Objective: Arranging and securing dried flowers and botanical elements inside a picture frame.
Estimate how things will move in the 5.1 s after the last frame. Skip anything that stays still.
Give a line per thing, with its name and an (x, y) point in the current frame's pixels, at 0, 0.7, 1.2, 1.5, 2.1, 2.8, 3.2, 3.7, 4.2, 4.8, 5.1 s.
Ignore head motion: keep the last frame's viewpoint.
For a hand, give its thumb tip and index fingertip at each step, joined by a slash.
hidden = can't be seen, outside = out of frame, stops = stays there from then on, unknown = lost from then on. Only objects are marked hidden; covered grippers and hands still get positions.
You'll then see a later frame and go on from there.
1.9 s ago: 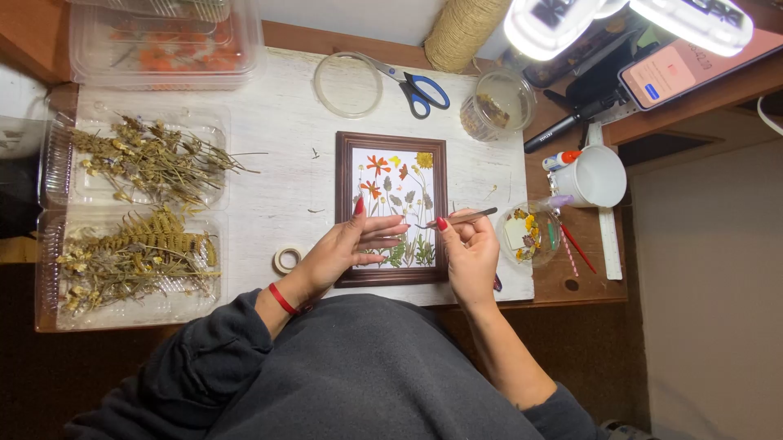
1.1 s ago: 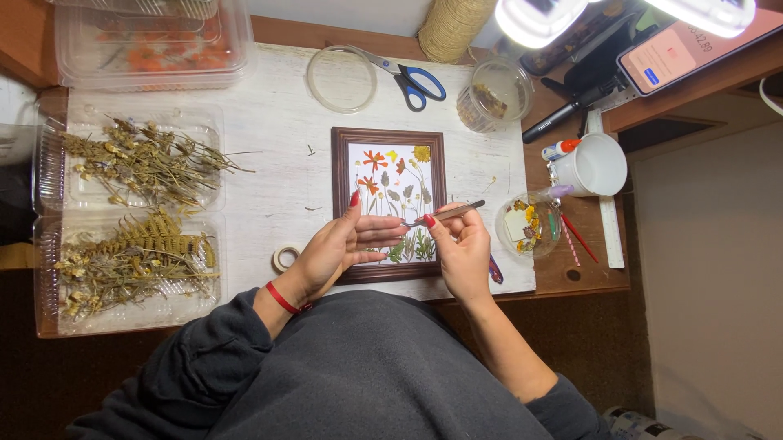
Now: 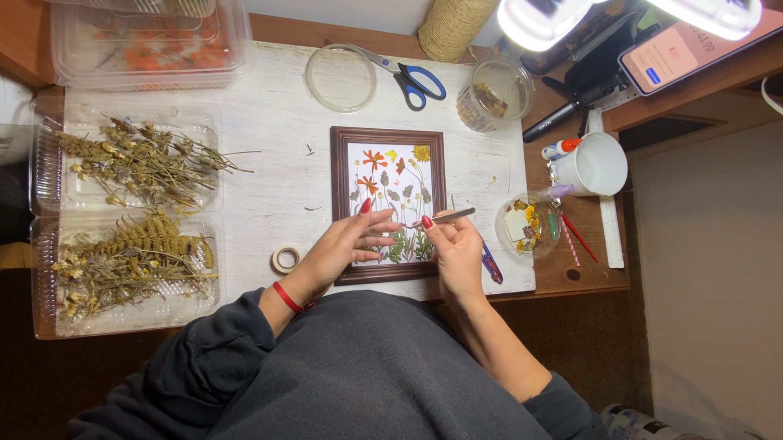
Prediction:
black curved tweezers: (442, 219) (453, 242) (449, 244) (448, 243) (446, 244) (445, 243) (447, 241) (480, 214) (487, 180) (474, 175) (477, 174)
left hand: (365, 210)/(393, 213) (388, 241)/(405, 211) (394, 239)/(410, 208) (393, 237)/(413, 207) (390, 237)/(414, 210) (397, 237)/(415, 212) (397, 238)/(414, 213) (396, 234)/(406, 206) (361, 230)/(360, 192) (349, 233)/(343, 192) (349, 234)/(342, 194)
right hand: (428, 222)/(435, 218) (437, 235)/(444, 238) (434, 236)/(442, 238) (433, 236)/(442, 237) (432, 237)/(441, 238) (433, 237)/(441, 238) (434, 235)/(442, 236) (471, 215)/(472, 211) (481, 187)/(482, 186) (468, 185)/(473, 189) (470, 182)/(474, 183)

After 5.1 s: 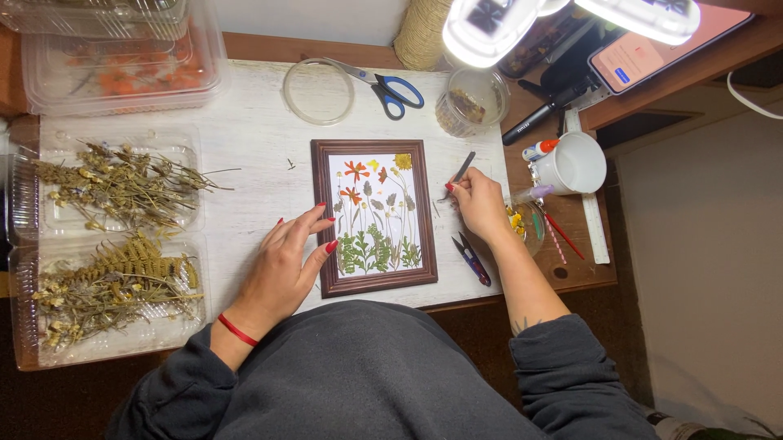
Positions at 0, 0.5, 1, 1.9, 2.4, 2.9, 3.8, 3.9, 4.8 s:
black curved tweezers: (458, 177) (444, 176) (440, 180) (433, 184) (413, 199) stops
tiny dried stem piece: (436, 209) hidden hidden (417, 215) (398, 227) (399, 228) hidden hidden hidden
left hand: (330, 246)/(321, 206) (332, 248)/(320, 207) (327, 249)/(316, 208) (330, 252)/(325, 214) (368, 262)/(380, 239) (388, 275)/(396, 239) (394, 280)/(399, 236) (394, 280)/(399, 236) (375, 260)/(368, 211)
right hand: (451, 186)/(456, 187) (439, 187)/(448, 189) (436, 191)/(444, 190) (428, 195)/(428, 192) (408, 211)/(407, 209) stops

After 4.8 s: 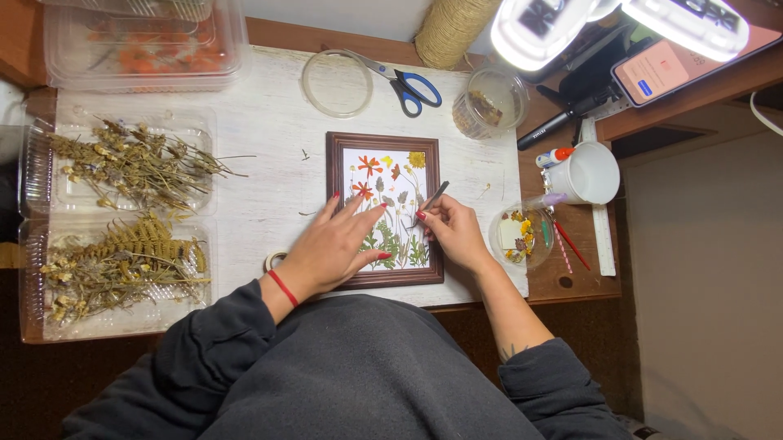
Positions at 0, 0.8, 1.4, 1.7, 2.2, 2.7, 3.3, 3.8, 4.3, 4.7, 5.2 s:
black curved tweezers: (429, 203) (426, 202) (469, 186) (464, 190) (458, 187) stops
small roll of white tape: (276, 264) (276, 264) (281, 263) (276, 256) (311, 287) (329, 299) (333, 299) (333, 300) (330, 306) (339, 303) (342, 296)
left hand: (385, 256)/(381, 207) (300, 273)/(293, 234) (288, 280)/(289, 242) (284, 268)/(284, 237) (316, 303)/(314, 270) (335, 318)/(332, 274) (337, 318)/(338, 281) stops
right hand: (423, 215)/(421, 212) (418, 213)/(418, 212) (465, 190)/(475, 196) (460, 194)/(472, 187) (339, 279)/(333, 267) (346, 294)/(345, 288) (349, 302)/(346, 295) (350, 300)/(347, 294) (346, 303)/(347, 293) (355, 288)/(352, 288) (369, 285)/(366, 285)

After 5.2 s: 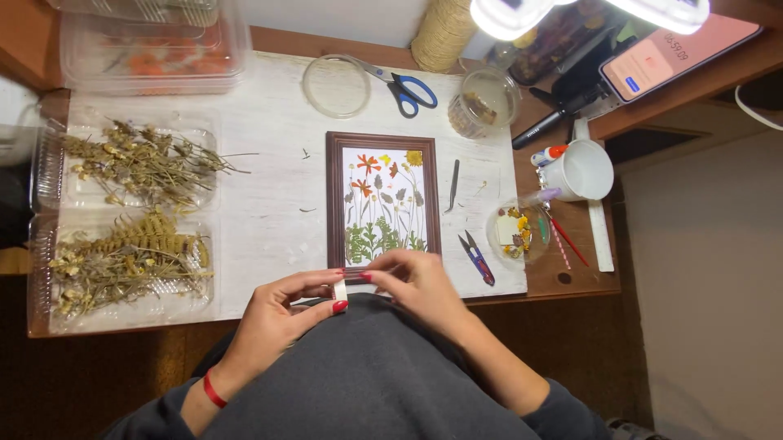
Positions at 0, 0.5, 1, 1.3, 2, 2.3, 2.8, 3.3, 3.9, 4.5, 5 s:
small roll of white tape: (339, 291) (343, 294) (340, 302) (338, 302) (336, 302) (335, 303) (337, 302) (337, 303) (337, 301) (297, 270) hidden
blue and red thread snips: (478, 259) (477, 257) (465, 251) (418, 259) (363, 290) (357, 290) (353, 290) (344, 292) (341, 290) (417, 259) (457, 259)
left hand: (333, 307)/(340, 275) (338, 307)/(346, 279) (338, 312)/(344, 289) (336, 312)/(340, 290) (333, 312)/(339, 288) (333, 312)/(340, 290) (333, 312)/(340, 290) (333, 311)/(340, 289) (332, 311)/(341, 287) (301, 282)/(302, 257) (281, 272)/(284, 247)
right hand: (367, 281)/(363, 281) (478, 264)/(483, 257) (476, 256)/(471, 246) (433, 260)/(412, 250) (369, 290)/(375, 285) (361, 290)/(368, 283) (361, 290)/(368, 281) (352, 292)/(358, 282) (353, 289)/(362, 281) (421, 264)/(419, 251) (459, 270)/(472, 245)

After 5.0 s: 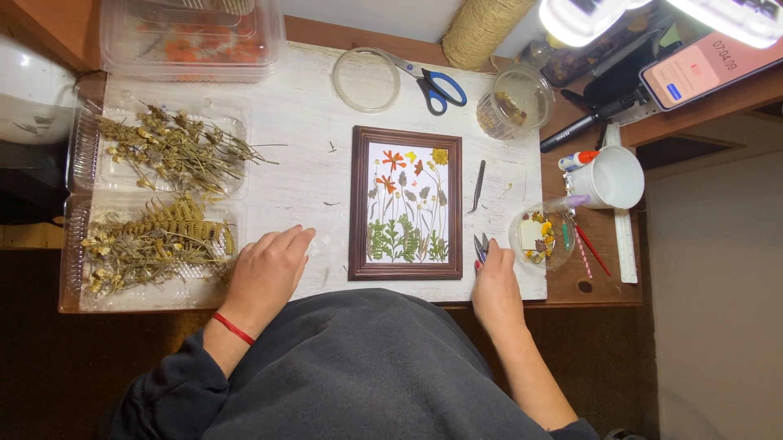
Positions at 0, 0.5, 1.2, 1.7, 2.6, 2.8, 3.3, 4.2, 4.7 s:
left hand: (305, 257)/(309, 233) (308, 258)/(308, 226) (321, 258)/(322, 231) (337, 250)/(355, 230) (342, 249)/(357, 231) (337, 247)/(358, 233) (301, 223)/(366, 243) (288, 218)/(367, 251) (291, 222)/(361, 255)
right hand: (479, 266)/(493, 241) (471, 260)/(477, 243) (424, 252)/(416, 241) (374, 242)/(357, 239) (370, 240)/(355, 243) (372, 242)/(355, 243) (372, 258)/(378, 242) (374, 264)/(378, 246) (372, 263)/(382, 249)

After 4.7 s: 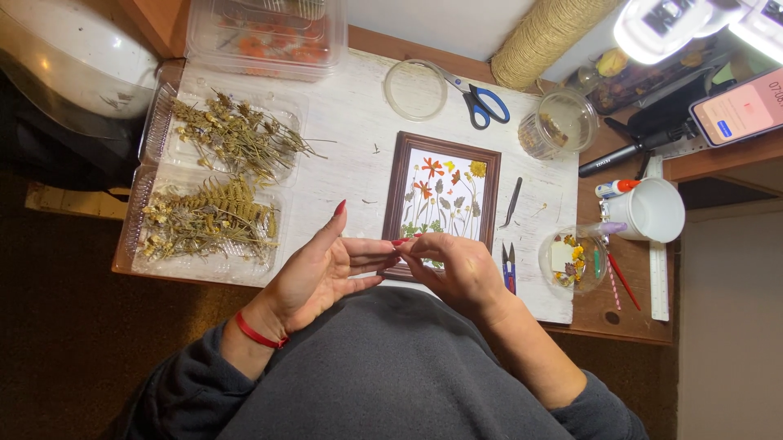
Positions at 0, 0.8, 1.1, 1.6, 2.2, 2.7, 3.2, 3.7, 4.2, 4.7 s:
black curved tweezers: (513, 202) (513, 202) (513, 202) (513, 202) (519, 199) (518, 188) (489, 184) (468, 194) (453, 178) hidden
left hand: (336, 207)/(395, 249) (266, 195)/(316, 201) (274, 193)/(318, 197) (353, 219)/(385, 219) (351, 221)/(391, 224) (397, 271)/(405, 237) (443, 259)/(449, 222) (445, 228)/(436, 176) (444, 217)/(444, 177) (386, 188)/(358, 120)
right hand: (406, 258)/(419, 245) (370, 194)/(380, 184) (378, 206)/(384, 204) (493, 245)/(491, 243) (510, 204)/(526, 210) (517, 202)/(520, 209) (485, 202)/(491, 200) (458, 213)/(464, 214) (457, 203)/(465, 188) (494, 188)/(494, 180)

